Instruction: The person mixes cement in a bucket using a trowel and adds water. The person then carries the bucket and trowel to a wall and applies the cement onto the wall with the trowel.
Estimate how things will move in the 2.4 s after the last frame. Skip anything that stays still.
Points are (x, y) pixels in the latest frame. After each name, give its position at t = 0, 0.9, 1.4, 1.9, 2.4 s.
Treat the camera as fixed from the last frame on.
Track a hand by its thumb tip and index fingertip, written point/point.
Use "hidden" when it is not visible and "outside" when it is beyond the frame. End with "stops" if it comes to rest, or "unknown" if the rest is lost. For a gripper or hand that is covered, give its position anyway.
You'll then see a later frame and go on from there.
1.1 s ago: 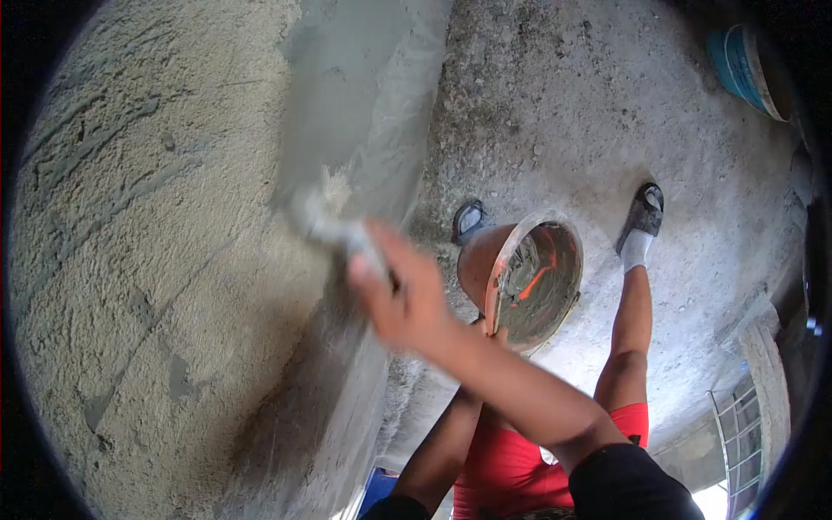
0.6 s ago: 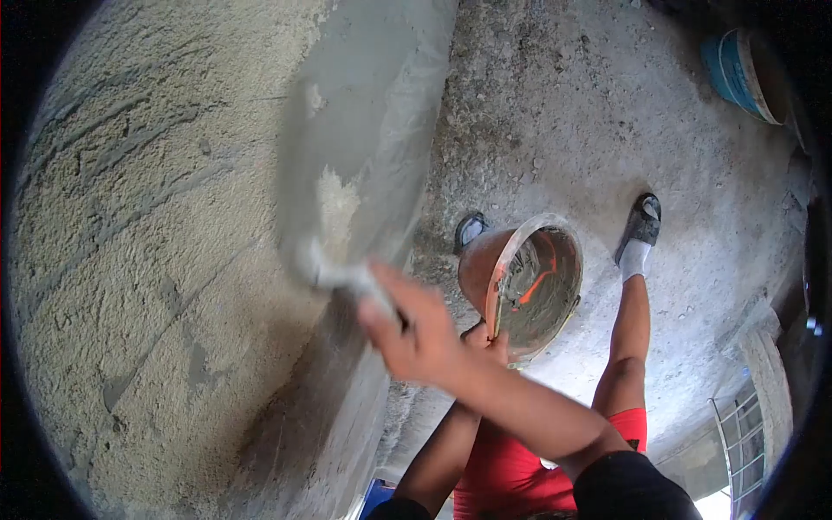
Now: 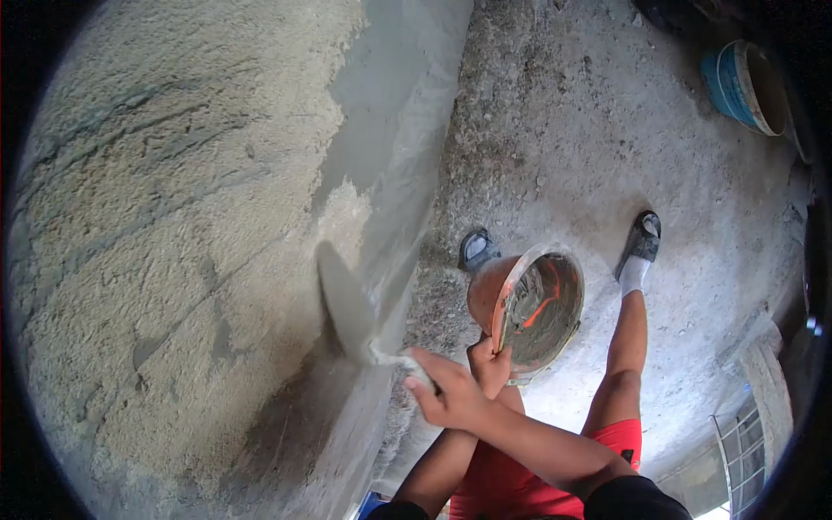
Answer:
orange cement bucket: (528, 309) (526, 302) (524, 301) (536, 309) (584, 492)
metal trowel: (360, 331) (354, 239) (319, 281) (375, 397) hidden
left hand: (504, 347)/(504, 349) (511, 346)/(507, 342) (503, 345)/(501, 335) (509, 350)/(511, 347) outside
right hand: (409, 377)/(411, 346) (392, 283)/(388, 270) (381, 349)/(372, 315) (446, 450)/(437, 417) unknown

